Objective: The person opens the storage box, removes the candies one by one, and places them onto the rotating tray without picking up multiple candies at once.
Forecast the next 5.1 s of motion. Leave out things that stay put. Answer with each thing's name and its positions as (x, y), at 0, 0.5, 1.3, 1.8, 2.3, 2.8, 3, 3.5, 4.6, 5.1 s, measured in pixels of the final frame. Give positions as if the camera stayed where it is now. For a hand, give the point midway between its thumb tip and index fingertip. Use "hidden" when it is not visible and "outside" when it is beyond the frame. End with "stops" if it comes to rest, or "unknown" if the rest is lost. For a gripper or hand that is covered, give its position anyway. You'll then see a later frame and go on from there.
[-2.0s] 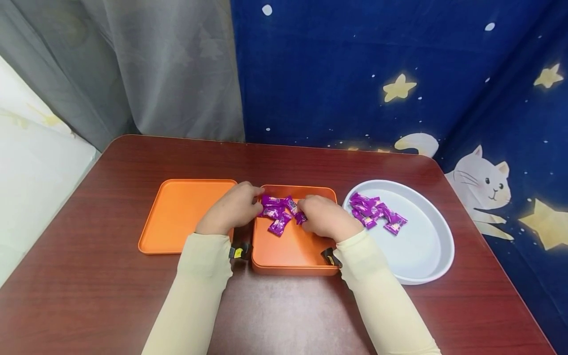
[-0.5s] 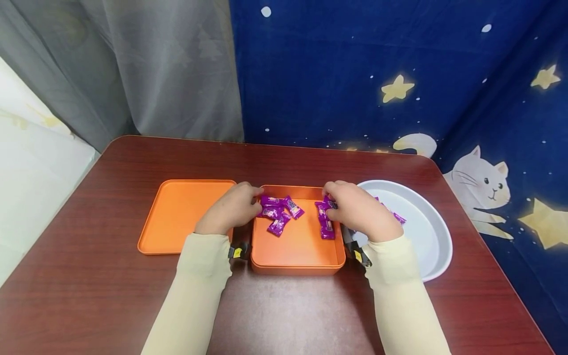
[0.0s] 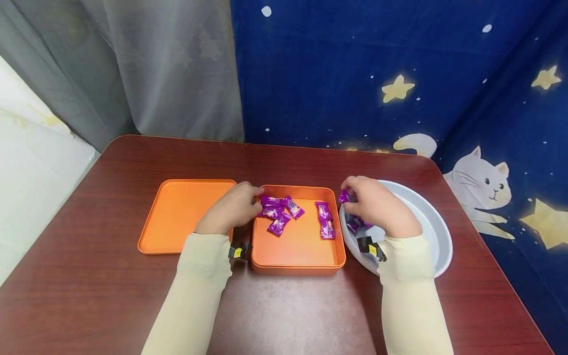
purple wrapped candy: (345, 197) (357, 196) (373, 200) (371, 202) (371, 201) hidden hidden hidden hidden hidden
right hand: (337, 201) (349, 199) (368, 203) (364, 207) (366, 203) (361, 199) (354, 200) (339, 199) (298, 214) (296, 213)

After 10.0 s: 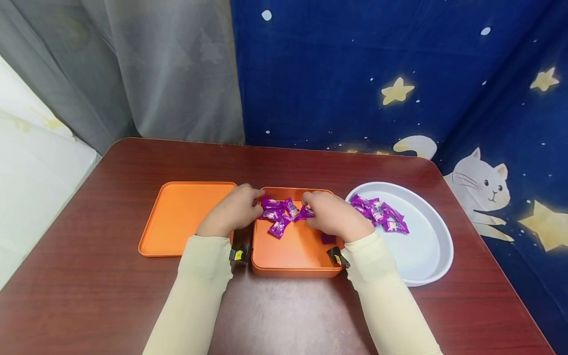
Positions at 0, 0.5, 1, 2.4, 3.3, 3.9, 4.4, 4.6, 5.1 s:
purple wrapped candy: (305, 213) (306, 212) (309, 210) (347, 198) (378, 199) (378, 202) stops
right hand: (298, 216) (299, 215) (301, 213) (341, 202) (375, 202) (377, 208) stops

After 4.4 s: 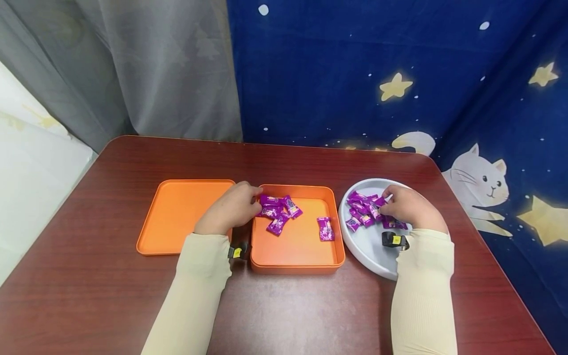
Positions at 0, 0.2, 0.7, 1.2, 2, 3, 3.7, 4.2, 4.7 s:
right hand: (377, 207) (377, 207) (379, 205) (375, 202) (332, 203) (293, 215) stops

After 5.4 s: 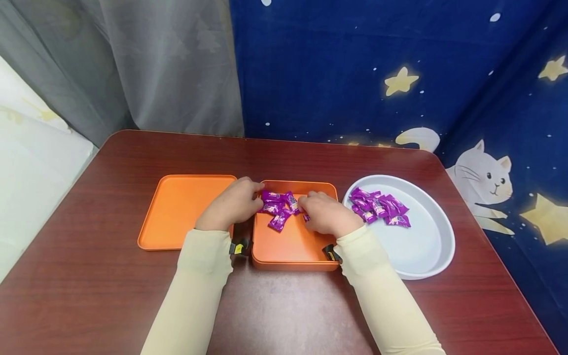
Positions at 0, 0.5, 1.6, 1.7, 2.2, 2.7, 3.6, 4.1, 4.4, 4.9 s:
purple wrapped candy: (306, 217) (306, 214) (307, 215) (306, 216) (304, 214) (303, 213) (305, 210) (313, 206) (316, 203) (327, 199)
right hand: (300, 220) (298, 216) (300, 214) (299, 214) (298, 215) (298, 216) (301, 213) (305, 207) (309, 206) (320, 202)

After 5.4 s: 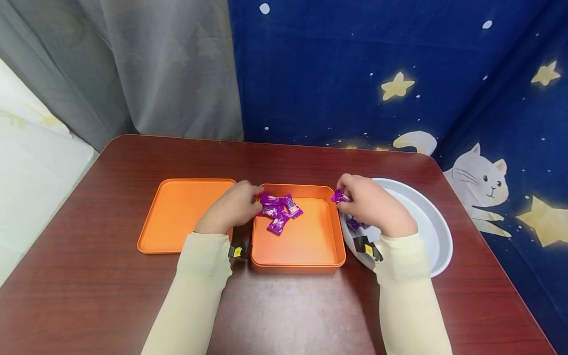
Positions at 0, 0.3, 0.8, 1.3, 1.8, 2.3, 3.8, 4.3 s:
purple wrapped candy: (340, 197) (355, 194) (371, 195) (378, 200) (378, 201) (376, 200) hidden hidden
right hand: (333, 200) (349, 195) (368, 197) (377, 202) (375, 202) (373, 198) (324, 194) (298, 201)

